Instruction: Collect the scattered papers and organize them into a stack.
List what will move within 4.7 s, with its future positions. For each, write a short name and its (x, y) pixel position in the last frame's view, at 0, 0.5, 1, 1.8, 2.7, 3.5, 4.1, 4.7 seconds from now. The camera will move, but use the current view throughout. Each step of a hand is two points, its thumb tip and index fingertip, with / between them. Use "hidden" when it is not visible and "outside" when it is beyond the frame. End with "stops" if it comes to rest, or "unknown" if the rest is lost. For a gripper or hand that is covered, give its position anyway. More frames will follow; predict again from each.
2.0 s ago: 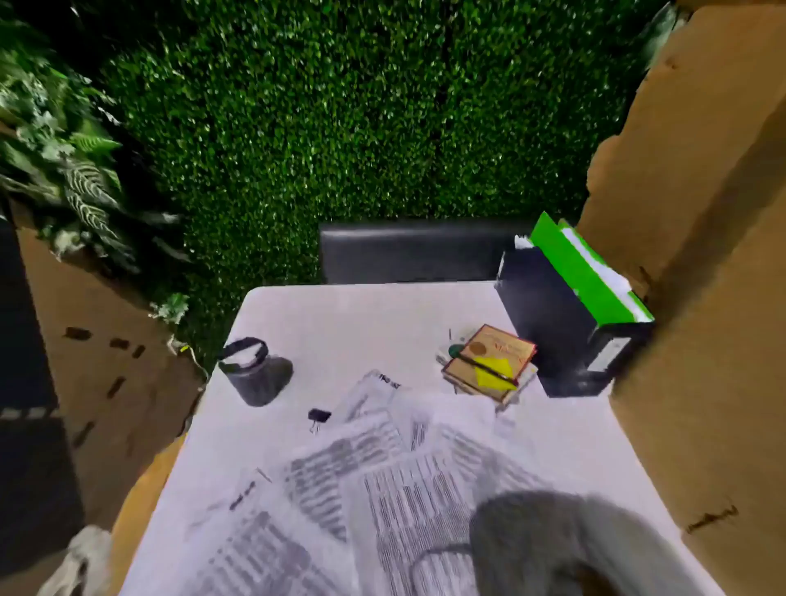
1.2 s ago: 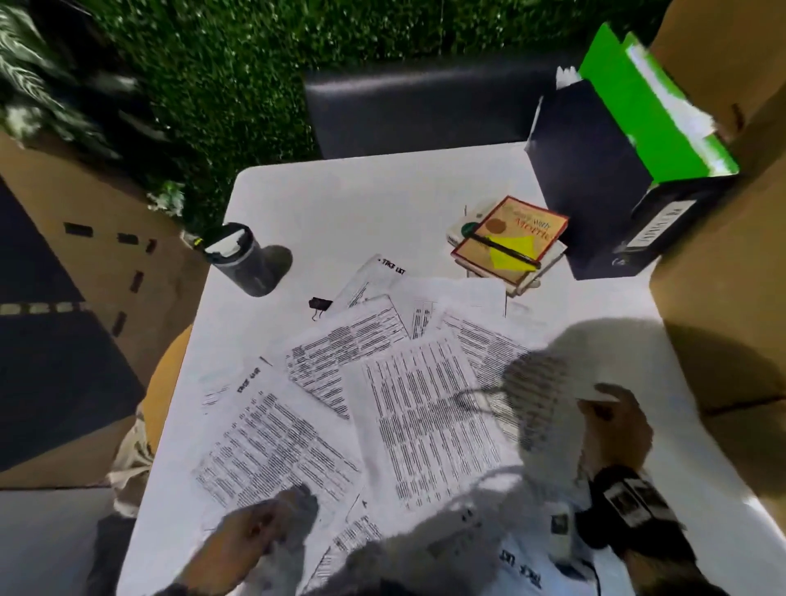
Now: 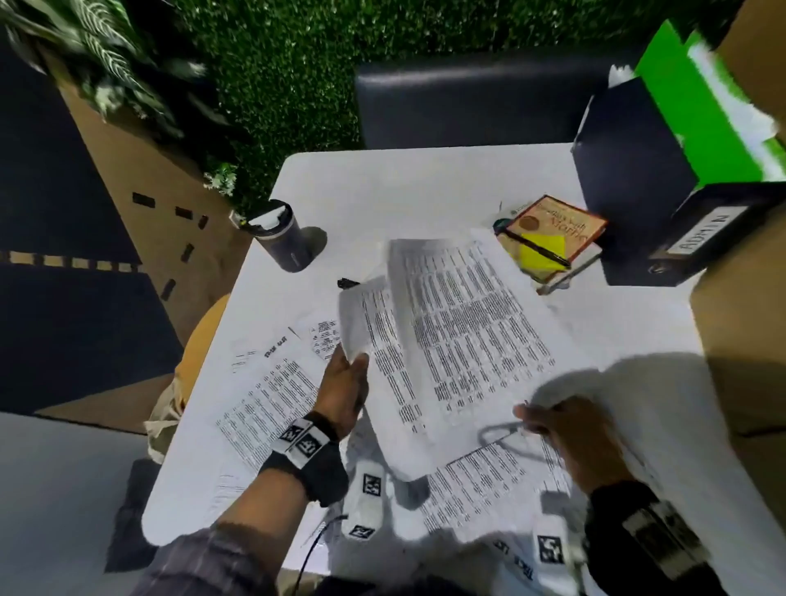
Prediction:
stack of printed papers: (393, 375) (376, 335) (167, 360) (117, 411) (164, 359) (242, 325) (261, 346) (157, 375)
printed sheets headed Task List: (270, 406) (270, 406) (302, 454) (330, 381) (254, 270) hidden hidden hidden
left hand: (363, 357)/(367, 338) (342, 345)/(322, 324) (132, 399)/(113, 357) (69, 437)/(68, 405) (124, 378)/(126, 349) (183, 338)/(190, 315) (236, 369)/(238, 363) (134, 400)/(141, 390)
right hand: (510, 408)/(532, 420) (437, 382)/(445, 379) (332, 426)/(371, 383) (371, 329)/(372, 313) (328, 273)/(351, 246) (304, 375)/(322, 347) (359, 413)/(378, 370) (483, 383)/(491, 382)

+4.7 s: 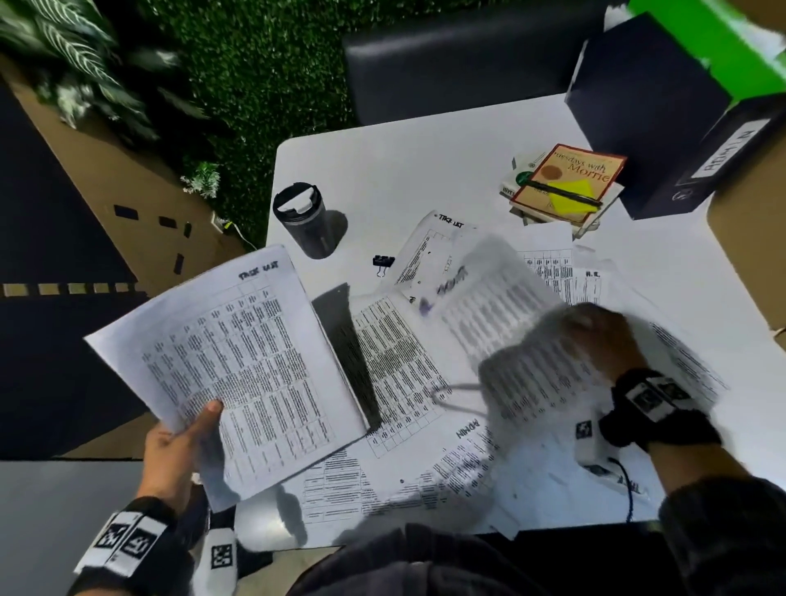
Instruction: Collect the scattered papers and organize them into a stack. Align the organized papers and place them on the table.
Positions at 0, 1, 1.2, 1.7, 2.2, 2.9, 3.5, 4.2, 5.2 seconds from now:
stack of printed papers: (239, 375) (239, 396) (237, 398) (221, 410) (196, 397) (418, 282) (412, 340) (416, 346) (312, 366)
Tasklist sheet with blue stain: (516, 332) (501, 267) (424, 337) (397, 381) (403, 336) hidden hidden hidden hidden
printed sheets marked H.R.: (559, 276) (559, 276) (559, 276) (559, 276) (559, 276) (559, 276) (559, 276) (559, 276) (545, 324)
left hand: (215, 406)/(215, 397) (221, 429)/(217, 419) (218, 432)/(215, 421) (200, 446)/(199, 436) (178, 428)/(176, 422) (344, 324)/(346, 315) (385, 372)/(366, 337) (383, 372)/(378, 357) (307, 407)/(294, 390)
right hand: (560, 324)/(564, 323) (548, 294)/(548, 296) (485, 322)/(495, 314) (426, 373)/(448, 352) (434, 335)/(447, 321) (451, 331)/(470, 332) (490, 289)/(482, 282) (447, 364)/(467, 340) (596, 336)/(597, 336)

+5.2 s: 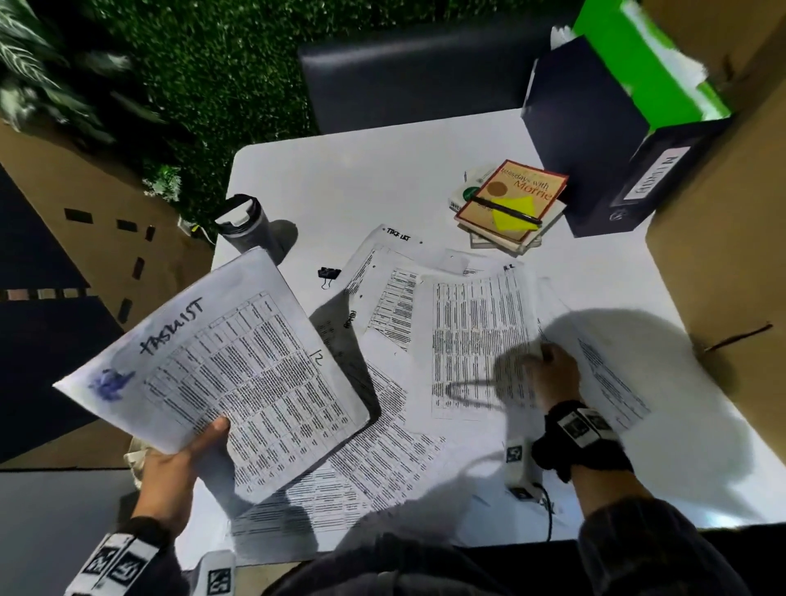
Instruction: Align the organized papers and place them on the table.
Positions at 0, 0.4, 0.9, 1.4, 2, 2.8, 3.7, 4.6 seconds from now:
stack of printed papers: (233, 383) (255, 391) (246, 392) (233, 404) (242, 398) (236, 412) (224, 414) (351, 313)
printed sheets marked H.R.: (476, 342) (544, 359) (536, 348) (559, 329) (608, 303) (499, 266) (427, 268) hidden
left hand: (223, 426)/(214, 407) (250, 433)/(239, 414) (242, 434)/(227, 413) (228, 441)/(208, 426) (236, 436)/(220, 417) (235, 448)/(222, 434) (217, 450)/(212, 446) (282, 346)/(288, 330)
right hand: (524, 355)/(525, 355) (582, 356)/(590, 368) (565, 354)/(565, 344) (611, 315)/(606, 308) (685, 293)/(675, 305) (538, 266)/(530, 255) (468, 258)/(476, 258) (392, 343)/(410, 324)

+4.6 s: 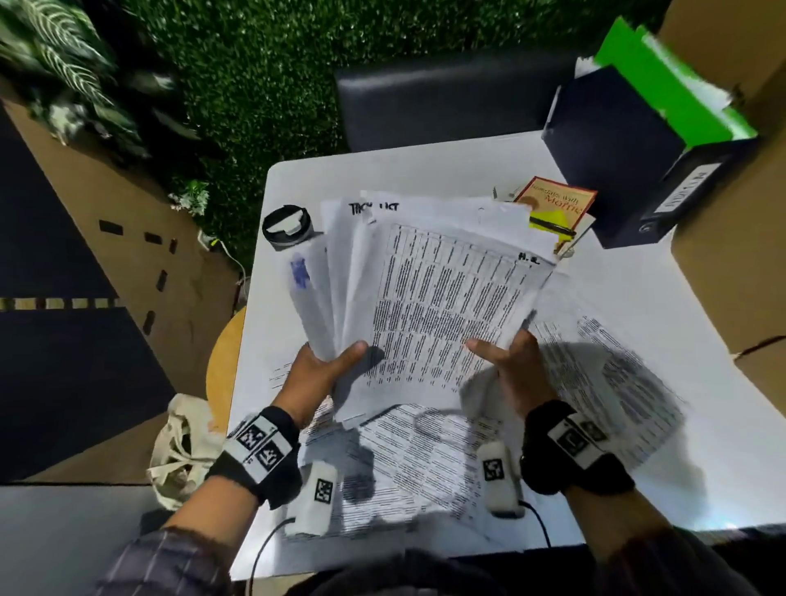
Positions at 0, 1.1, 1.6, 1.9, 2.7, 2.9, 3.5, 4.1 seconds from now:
stack of printed papers: (424, 313) (404, 334) (316, 330) (276, 359) (276, 364) (278, 364) (274, 363) (234, 368)
hole-punched sheets marked H.R.: hidden hidden (552, 382) (548, 384) (538, 392) (531, 391) (599, 246) (421, 354)
left hand: (369, 342)/(360, 331) (374, 363)/(359, 339) (276, 359)/(274, 343) (241, 392)/(239, 376) (246, 396)/(242, 381) (247, 394)/(241, 379) (244, 396)/(240, 380) (208, 404)/(204, 393)
right hand: (462, 343)/(473, 325) (469, 264)/(459, 271) (465, 423)/(491, 369) (469, 397)/(483, 387) (600, 407)/(612, 397) (579, 406)/(595, 391) (668, 289)/(684, 262) (439, 387)/(442, 396)

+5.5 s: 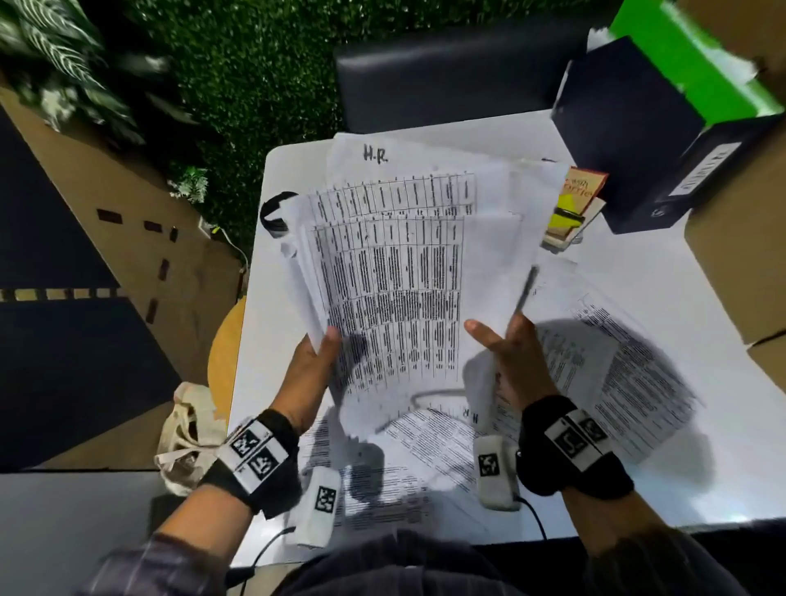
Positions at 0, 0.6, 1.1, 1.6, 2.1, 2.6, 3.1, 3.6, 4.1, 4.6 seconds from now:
stack of printed papers: (411, 295) (444, 340) (408, 335) (259, 369) (247, 397) (232, 397) (210, 416) (224, 371) (275, 347) (289, 344)
printed sheet with table: (424, 449) (424, 449) (424, 449) (441, 434) (573, 450) (444, 321) (428, 312) hidden hidden hidden
hole-punched Task List sheet: (443, 271) (443, 271) (443, 271) (443, 271) (443, 271) (443, 271) (429, 246) (506, 347) (528, 361) (509, 349)
left hand: (341, 316)/(360, 322) (413, 377)/(391, 342) (385, 373)/(381, 362) (269, 439)/(263, 420) (263, 459)/(256, 441) (244, 461)/(233, 441) (211, 476)/(209, 458) (217, 422)/(217, 405) (256, 393)/(256, 384) (265, 385)/(262, 367)
right hand: (467, 323)/(487, 325) (539, 267)/(508, 267) (492, 391)/(490, 355) (490, 399)/(492, 384) (572, 364)/(572, 378) (494, 338)/(485, 329) (464, 332)/(484, 329) (550, 389)/(556, 392) (550, 403)/(574, 407) (557, 377)/(565, 373)

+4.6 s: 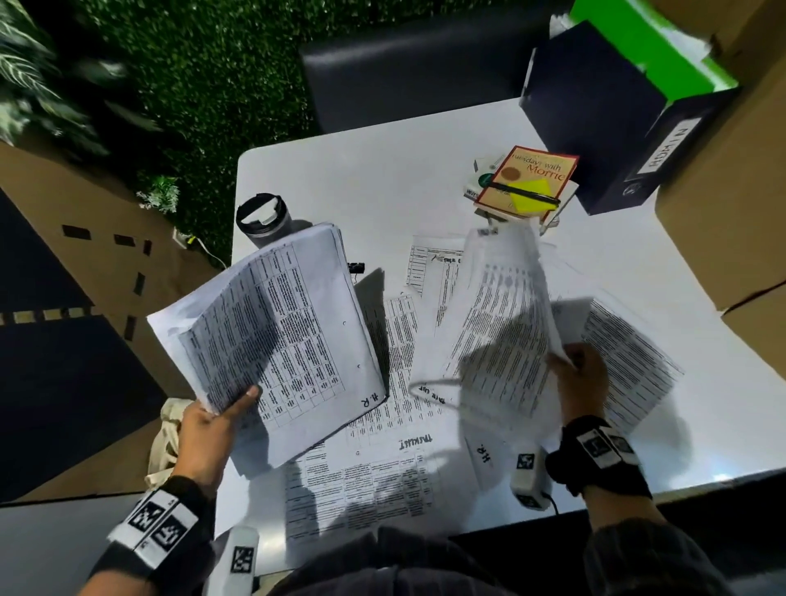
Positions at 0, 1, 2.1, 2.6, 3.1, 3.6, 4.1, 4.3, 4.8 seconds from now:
stack of printed papers: (276, 347) (409, 322) (425, 332) (423, 345) (412, 333) (252, 376) (224, 425) (239, 414) (296, 401)
printed sheet headed Admin: (626, 362) (626, 362) (626, 362) (626, 362) (626, 362) (577, 349) (572, 358) (577, 349) (603, 336)
left hand: (255, 390)/(250, 372) (379, 370)/(361, 338) (377, 346)/(365, 313) (338, 325)/(371, 304) (360, 364)/(363, 346) (226, 412)/(228, 406) (202, 469)/(210, 458) (222, 454)/(224, 438) (282, 441)/(281, 432)
right hand: (545, 357)/(552, 352) (443, 353)/(475, 349) (453, 329)/(480, 315) (456, 343)/(472, 338) (446, 356)/(451, 331) (485, 359)/(519, 351) (585, 363)/(621, 322) (589, 360)/(631, 313) (607, 343)/(619, 316)

